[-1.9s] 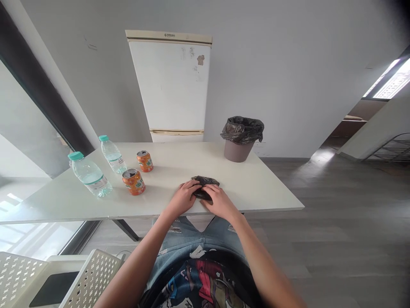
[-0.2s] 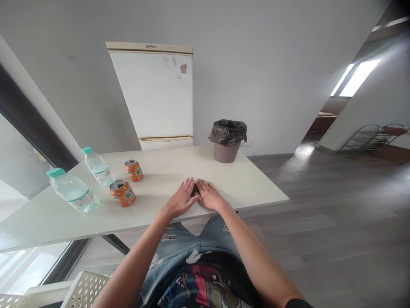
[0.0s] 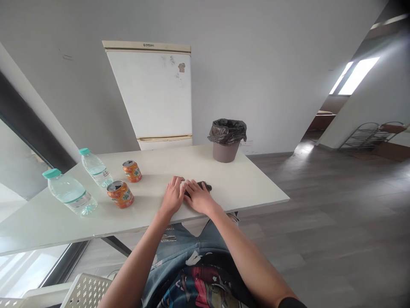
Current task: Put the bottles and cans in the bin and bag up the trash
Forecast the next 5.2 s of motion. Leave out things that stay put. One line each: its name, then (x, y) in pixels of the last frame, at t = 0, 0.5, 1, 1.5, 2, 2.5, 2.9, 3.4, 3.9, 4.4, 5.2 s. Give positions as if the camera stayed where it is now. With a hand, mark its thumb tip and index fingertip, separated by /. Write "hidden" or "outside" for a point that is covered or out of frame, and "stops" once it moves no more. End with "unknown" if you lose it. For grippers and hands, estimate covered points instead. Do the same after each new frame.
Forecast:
folded black trash bag: (200, 187) (256, 182) stops
mauve plastic bin: (225, 146) (225, 146) (225, 146) (225, 146) (225, 146) (225, 146) (225, 146) (224, 148) (219, 155) (191, 177) (182, 178)
black bin liner bag: (227, 131) (227, 131) (227, 131) (227, 131) (227, 131) (227, 131) (227, 131) (224, 131) (220, 137) (186, 156) (180, 157)
orange soda can: (120, 194) (120, 194) (120, 194) (120, 194) (123, 191) (174, 171) (173, 171) (173, 172) (169, 170) (156, 171) (127, 188)
left hand: (184, 185)/(186, 181) (190, 188)/(190, 189) (163, 190)/(165, 189) (135, 196)/(105, 194) (138, 196)/(122, 198) (179, 180)/(171, 176) (178, 178)/(170, 172) (178, 178)/(171, 175) (174, 175)/(167, 174) (164, 176)/(155, 175) (139, 194)/(122, 192)
right hand: (184, 195)/(186, 183) (246, 182)/(247, 177) (247, 182)/(251, 177) (246, 182)/(252, 174) (245, 190)/(251, 199) (244, 189)/(251, 199) (235, 171)/(240, 177) (228, 135)/(228, 129) (221, 139)/(218, 137) (194, 163)/(188, 160) (207, 162)/(208, 149)

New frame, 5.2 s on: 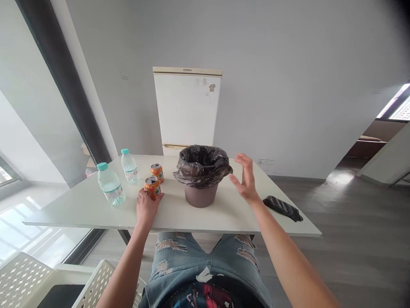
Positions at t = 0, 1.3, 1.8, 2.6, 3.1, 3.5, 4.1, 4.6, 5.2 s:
orange soda can: (152, 187) (163, 191) stops
clear bottle with teal cap: (111, 185) hidden hidden (218, 163) stops
clear bottle with teal cap: (130, 167) (130, 167) (130, 167) (130, 167) (138, 152) (204, 138) (206, 143) (212, 153) (202, 157)
right hand: (231, 175)/(233, 163) (227, 194)/(224, 193) (227, 195)/(224, 195) stops

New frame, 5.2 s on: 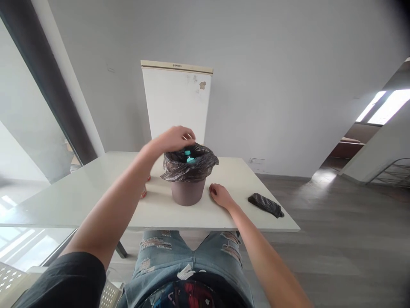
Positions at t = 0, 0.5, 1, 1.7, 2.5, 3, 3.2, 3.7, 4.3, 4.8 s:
black bin liner bag: (188, 164) (188, 164) (188, 164) (188, 164) (188, 164) (188, 164) (188, 164) (187, 152) (189, 150) (187, 148)
orange soda can: (143, 192) (143, 192) (143, 192) (143, 192) (149, 138) (180, 159) (180, 159) hidden hidden hidden
orange soda can: (149, 179) (145, 172) (162, 128) hidden hidden hidden hidden hidden hidden hidden
left hand: (190, 145)/(192, 144) (150, 167)/(145, 161) (163, 121)/(156, 114) (148, 161)/(139, 153) (144, 135)/(131, 126) (167, 141)/(164, 146) (154, 155)/(160, 171) (150, 130)/(149, 137) (147, 151)/(157, 154) (155, 121)/(163, 131)
right hand: (215, 193)/(211, 194) (214, 194)/(212, 194) (214, 193)/(212, 194) (214, 193)/(211, 194) (214, 193)/(211, 194) (214, 193)/(211, 193) (213, 185)/(212, 181) (225, 147)/(221, 145) (234, 159)/(232, 155) (221, 135)/(216, 139)

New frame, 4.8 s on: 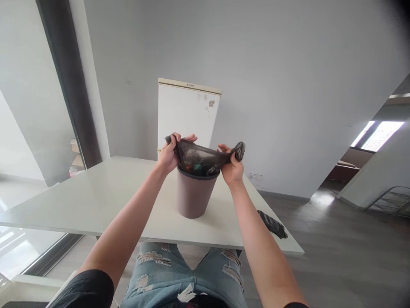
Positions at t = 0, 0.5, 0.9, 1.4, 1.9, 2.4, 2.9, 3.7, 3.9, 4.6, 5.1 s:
mauve plastic bin: (195, 192) (195, 192) (195, 192) (195, 192) (195, 192) (195, 192) (195, 192) (199, 186) (198, 184) (198, 181) (198, 181)
black bin liner bag: (201, 160) (202, 165) (202, 165) (201, 164) (205, 167) (198, 167) (197, 162) (192, 158) (190, 160) (274, 141) (251, 198)
left hand: (176, 134)/(180, 143) (192, 143)/(198, 147) (203, 150)/(203, 149) (201, 152)/(203, 152) (207, 157)/(205, 160) (205, 163)/(198, 164) (187, 150)/(185, 150) (195, 181)/(181, 158) (194, 180)/(181, 158) (170, 186)/(166, 182) (173, 203)/(171, 203)
right hand: (233, 151)/(228, 154) (224, 144)/(219, 148) (204, 149)/(212, 150) (204, 162)/(213, 156) (211, 160)/(217, 161) (206, 161)/(205, 161) (217, 160)/(220, 165) (198, 149)/(199, 154) (193, 158)/(198, 161) (335, 133)/(306, 136) (277, 192)/(272, 190)

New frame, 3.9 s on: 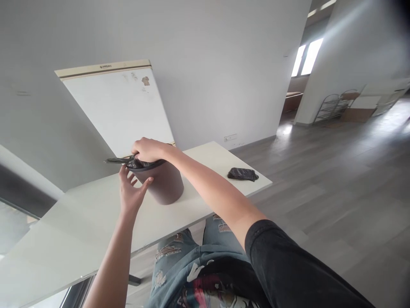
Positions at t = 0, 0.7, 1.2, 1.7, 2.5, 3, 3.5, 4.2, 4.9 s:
folded black trash bag: (243, 175) (243, 175) (243, 175) (243, 175) (219, 202) (196, 222) (177, 237) (168, 263) (164, 253)
black bin liner bag: (136, 162) (214, 102) (221, 164) (219, 164) (215, 166) stops
left hand: (153, 178)/(128, 163) (136, 196)/(132, 193) (150, 208)/(150, 208) (150, 209)/(150, 208) (161, 214)/(163, 209) (181, 217)/(184, 211) (157, 221)/(162, 218) (158, 263)/(162, 257) (131, 262)/(139, 259)
right hand: (139, 158)/(143, 159) (254, 71)/(233, 85) (238, 148)/(234, 149) unknown

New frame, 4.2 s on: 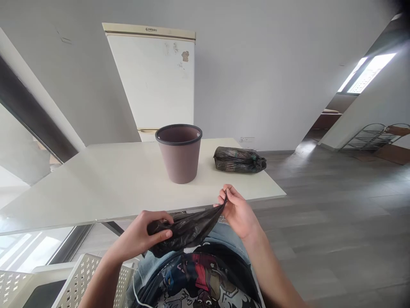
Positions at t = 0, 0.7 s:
folded black trash bag: (184, 230) (180, 221)
left hand: (169, 228)/(171, 224) (146, 219)/(153, 219)
right hand: (226, 189)/(227, 191) (222, 214)/(213, 211)

